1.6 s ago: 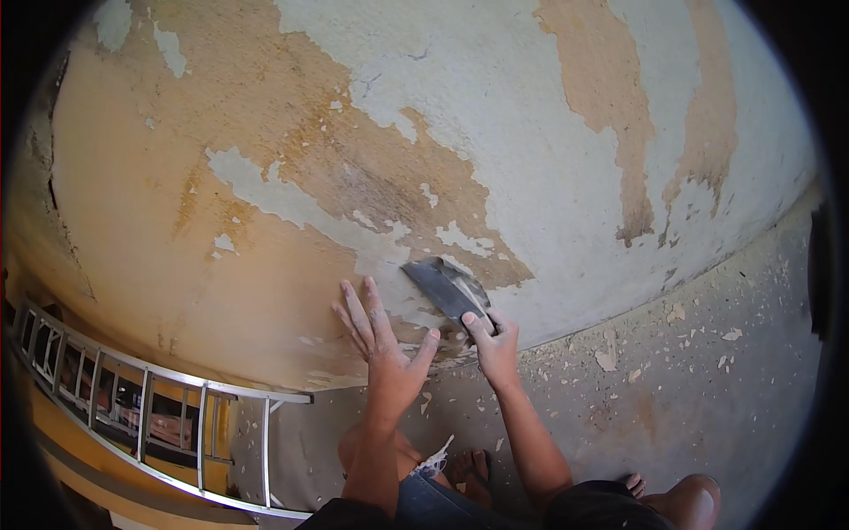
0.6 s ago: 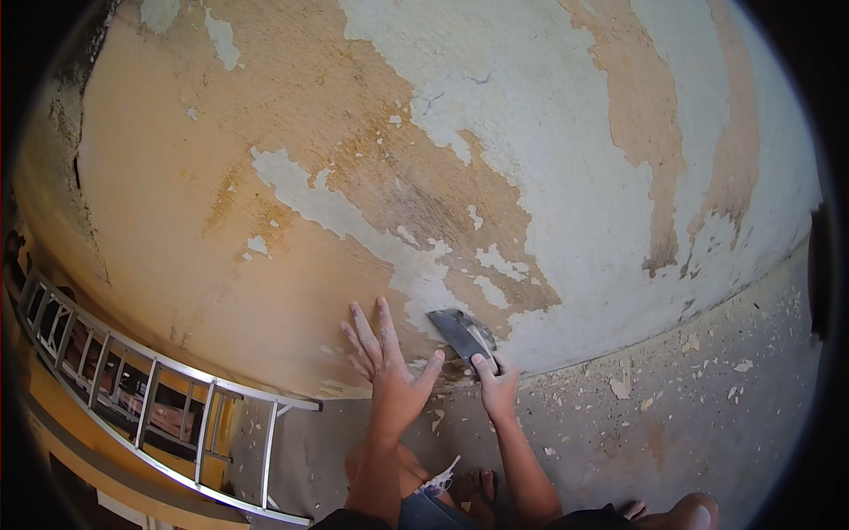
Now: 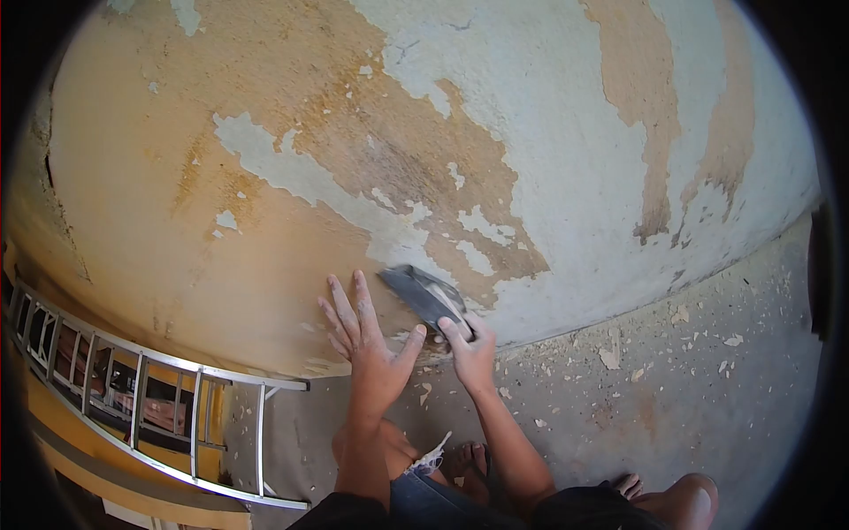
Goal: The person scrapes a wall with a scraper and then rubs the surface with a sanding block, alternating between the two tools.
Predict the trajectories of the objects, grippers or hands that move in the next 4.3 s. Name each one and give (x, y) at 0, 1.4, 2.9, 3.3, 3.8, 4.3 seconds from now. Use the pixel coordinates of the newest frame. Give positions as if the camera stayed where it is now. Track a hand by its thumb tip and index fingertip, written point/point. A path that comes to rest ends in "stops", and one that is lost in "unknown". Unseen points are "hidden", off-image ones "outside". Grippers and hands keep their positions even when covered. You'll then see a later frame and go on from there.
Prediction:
metal scraper with sandpaper: (428, 297) (425, 314) (470, 331) (463, 331) (470, 334) (465, 340)
left hand: (420, 333)/(356, 276) (379, 322)/(304, 280) (405, 318)/(345, 270) stops
right hand: (446, 319)/(446, 327) (442, 332)/(446, 340) (476, 340)/(477, 345) (474, 344)/(476, 350) (476, 342)/(477, 348) (471, 351)/(474, 357)

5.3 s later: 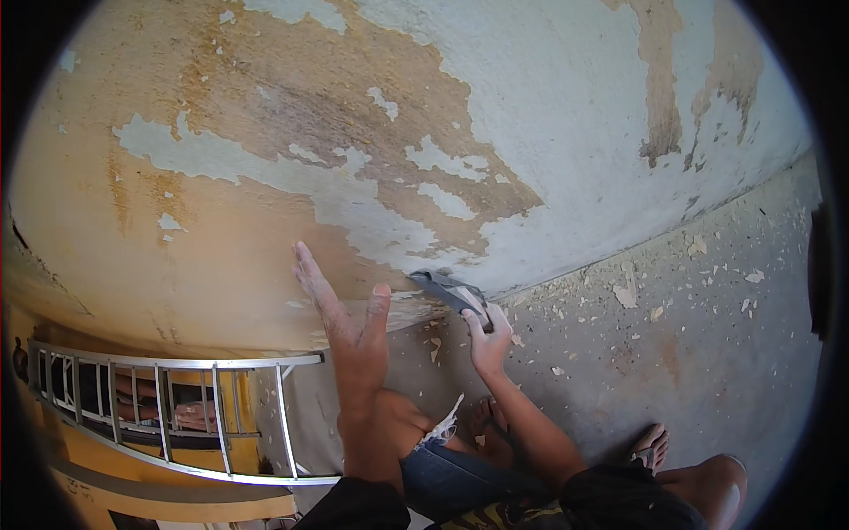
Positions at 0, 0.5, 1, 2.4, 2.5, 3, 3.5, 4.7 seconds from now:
metal scraper with sandpaper: (452, 294) (435, 291) (443, 297) (472, 286) (465, 285) (435, 287) (428, 288) (418, 280)
right hand: (469, 314)/(479, 317) (457, 309)/(465, 317) (459, 315)/(466, 317) (489, 301)/(500, 294) (480, 302)/(492, 295) (454, 305)/(463, 311) (443, 307)/(451, 311) (435, 303)/(450, 295)

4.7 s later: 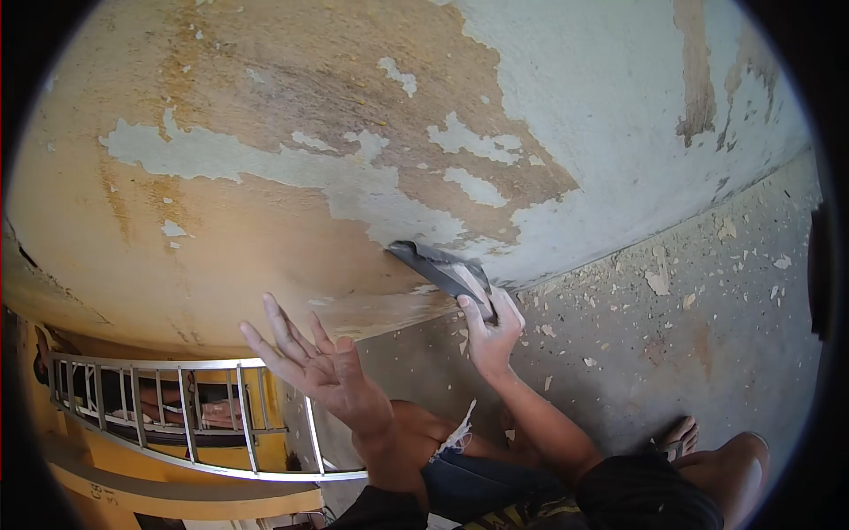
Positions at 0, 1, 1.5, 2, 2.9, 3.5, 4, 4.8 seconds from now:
metal scraper with sandpaper: (446, 273) (428, 278) (469, 270) (456, 271) (411, 242) (458, 266) (474, 275) (490, 275)
left hand: (333, 339)/(245, 327) (303, 353)/(245, 329) (418, 392)/(401, 379) (475, 395)/(456, 374) (144, 319)/(104, 331) (148, 273)/(123, 279) (149, 258)/(117, 258) (150, 260)/(116, 264)
right hand: (465, 297)/(480, 288) (453, 308)/(470, 295) (479, 295)/(485, 308) (458, 305)/(466, 302) (430, 280)/(437, 288) (462, 294)/(468, 290) (474, 294)/(476, 297) (493, 293)/(497, 294)

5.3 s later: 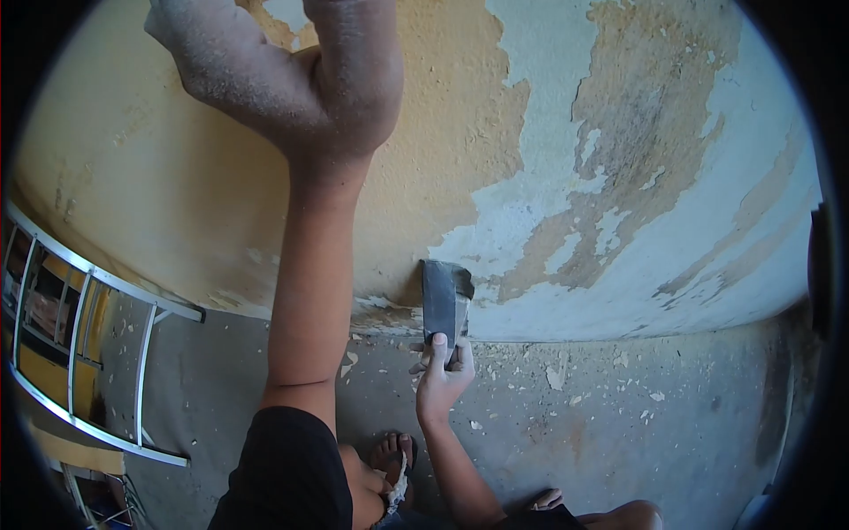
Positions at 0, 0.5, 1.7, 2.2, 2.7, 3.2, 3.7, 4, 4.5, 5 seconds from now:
metal scraper with sandpaper: (443, 302) (446, 314) (464, 324) (459, 337) (464, 332) (473, 321) (476, 326) (478, 318) (473, 331) (478, 331)
left hand: outside outside outside outside outside outside outside outside outside (477, 196)/(501, 149)
right hand: (441, 337)/(435, 344) (443, 334)/(439, 335) (466, 338)/(460, 335) (464, 347)/(460, 345) (466, 348)/(459, 348) (475, 339)/(469, 334) (478, 341)/(471, 341) (477, 338)/(470, 337) (475, 344)/(468, 343) (480, 346)/(472, 346)

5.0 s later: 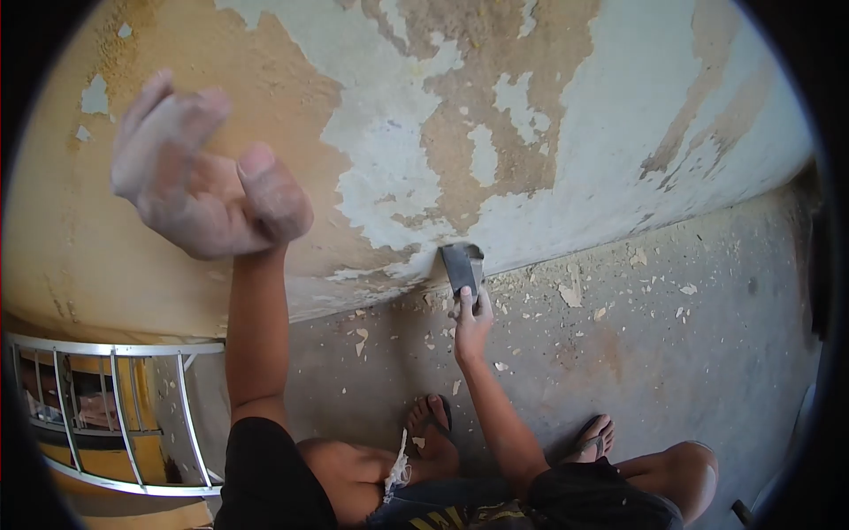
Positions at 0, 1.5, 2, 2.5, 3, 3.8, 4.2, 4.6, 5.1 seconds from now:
metal scraper with sandpaper: (463, 270) (459, 271) (446, 255) (445, 255) (446, 275) (464, 278) (466, 279) (449, 282) (442, 285)
left hand: (252, 151)/(194, 110) (298, 87)/(251, 33) (302, 82)/(258, 29) (303, 77)/(266, 29) (303, 77)/(265, 27) (298, 79)/(256, 26) (304, 78)/(258, 26) (304, 74)/(265, 26) (303, 75)/(265, 28)
right hand: (468, 285)/(463, 287) (460, 285)/(452, 288) (454, 279)/(446, 279) (453, 273)/(445, 275) (452, 287)/(448, 284) (466, 290)/(461, 290) (469, 292)/(466, 291) (455, 297)/(457, 297) (450, 300)/(452, 301)

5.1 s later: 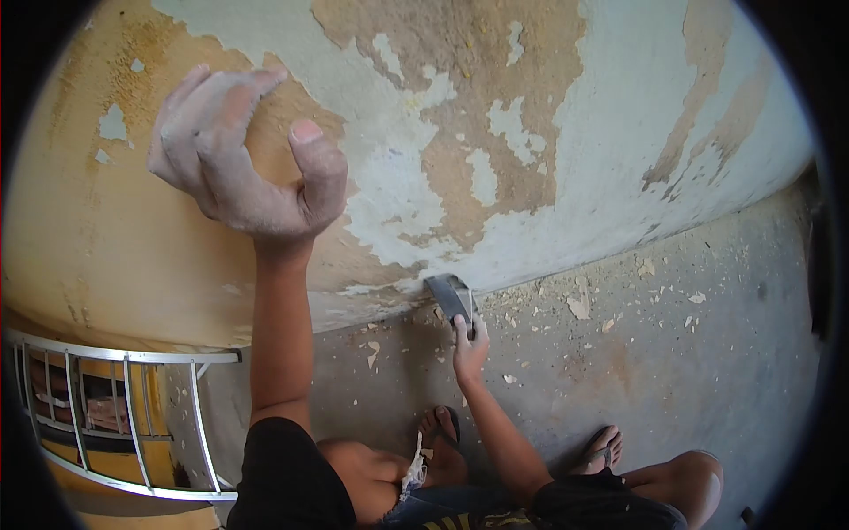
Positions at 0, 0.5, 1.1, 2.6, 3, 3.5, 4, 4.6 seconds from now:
metal scraper with sandpaper: (451, 299) (434, 294) (445, 308) (437, 299) (437, 305) (419, 302) (423, 299) (427, 304)
right hand: (459, 314)/(461, 315) (447, 312)/(447, 311) (449, 326)/(450, 327) (449, 319)/(450, 317) (443, 321)/(443, 320) (432, 320)/(434, 318) (436, 320)/(436, 317) (438, 325)/(442, 322)

